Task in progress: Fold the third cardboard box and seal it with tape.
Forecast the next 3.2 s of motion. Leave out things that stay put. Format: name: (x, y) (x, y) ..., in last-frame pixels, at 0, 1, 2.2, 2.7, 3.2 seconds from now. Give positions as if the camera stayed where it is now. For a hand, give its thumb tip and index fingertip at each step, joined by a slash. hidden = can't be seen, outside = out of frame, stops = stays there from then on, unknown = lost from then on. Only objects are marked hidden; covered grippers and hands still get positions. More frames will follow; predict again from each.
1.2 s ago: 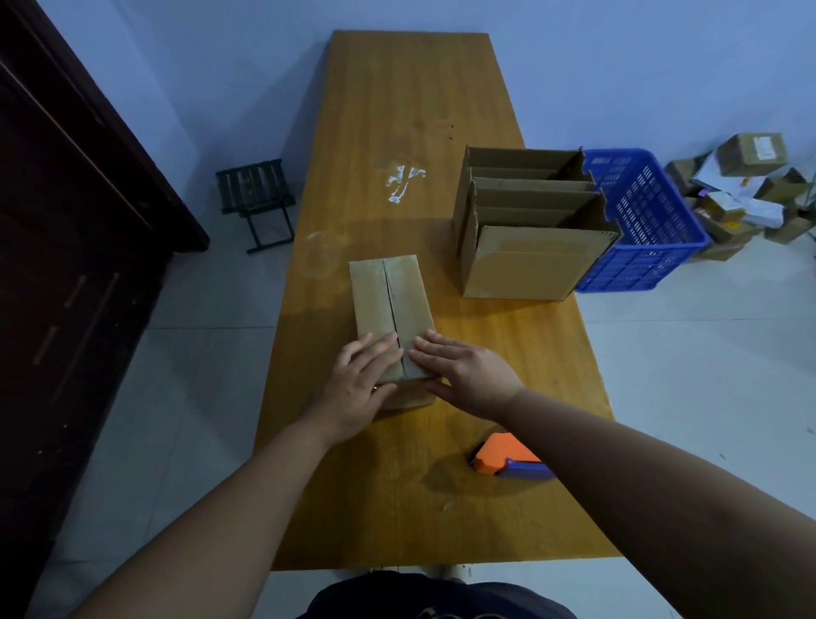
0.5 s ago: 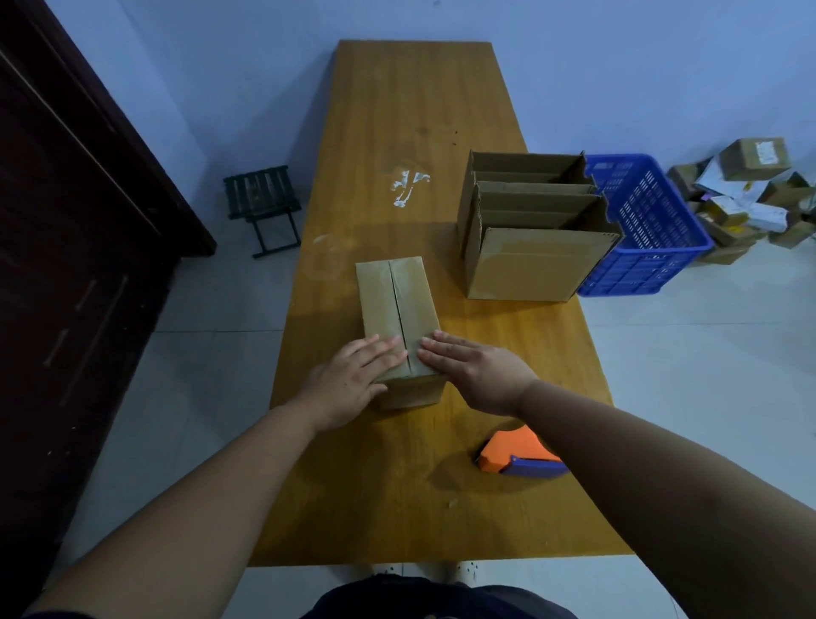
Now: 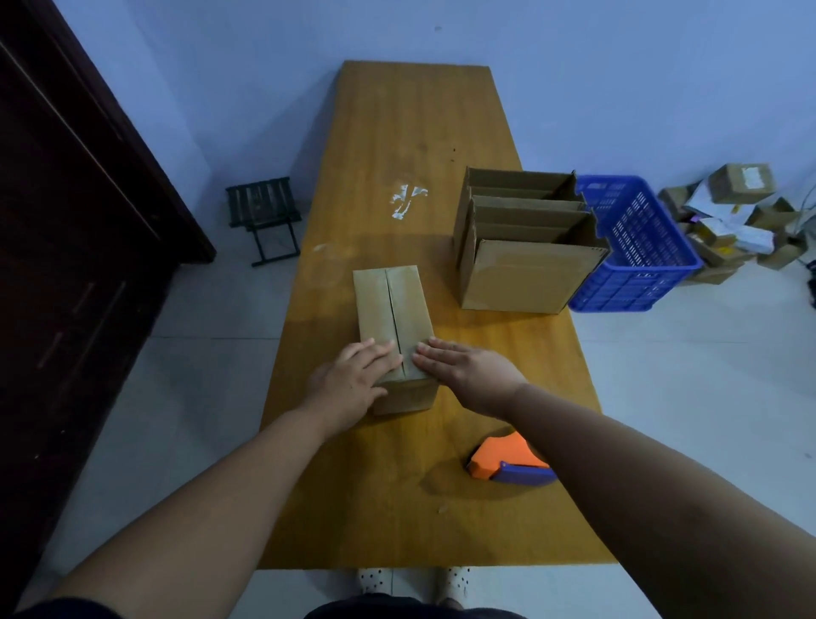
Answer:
brown cardboard box: (395, 336) (353, 346) (381, 328) (387, 363) (411, 357)
left hand: (385, 384)/(400, 347) (403, 370)/(313, 331) (310, 370)/(325, 360) (364, 336)/(297, 305) (382, 354)/(322, 298)
right hand: (442, 377)/(410, 347) (383, 408)/(395, 371) (453, 359)/(456, 340) (427, 351)/(424, 340) (446, 367)/(443, 332)

